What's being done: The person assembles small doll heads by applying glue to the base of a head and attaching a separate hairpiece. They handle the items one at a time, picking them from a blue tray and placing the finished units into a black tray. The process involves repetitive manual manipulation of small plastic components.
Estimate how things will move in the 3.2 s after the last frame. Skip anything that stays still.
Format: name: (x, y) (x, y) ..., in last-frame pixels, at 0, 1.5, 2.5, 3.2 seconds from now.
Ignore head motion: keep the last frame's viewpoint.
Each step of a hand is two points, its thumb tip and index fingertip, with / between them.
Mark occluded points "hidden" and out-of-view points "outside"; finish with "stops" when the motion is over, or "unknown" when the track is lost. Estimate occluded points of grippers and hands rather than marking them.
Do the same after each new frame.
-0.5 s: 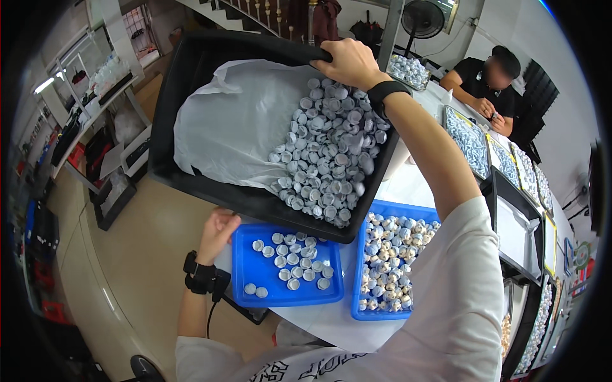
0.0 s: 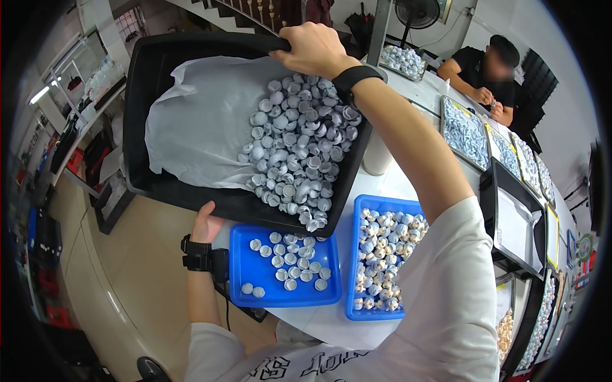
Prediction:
pile of pale blue plastic hairpieces: (301, 145) (279, 173) (291, 144) (284, 158)
left hand: (207, 203)/(224, 192) (198, 215)/(206, 201) (189, 208)/(196, 196) (194, 213)/(202, 198)
right hand: (278, 54)/(289, 47) (270, 155)/(267, 131) (291, 197)/(280, 183) (314, 198)/(293, 184)

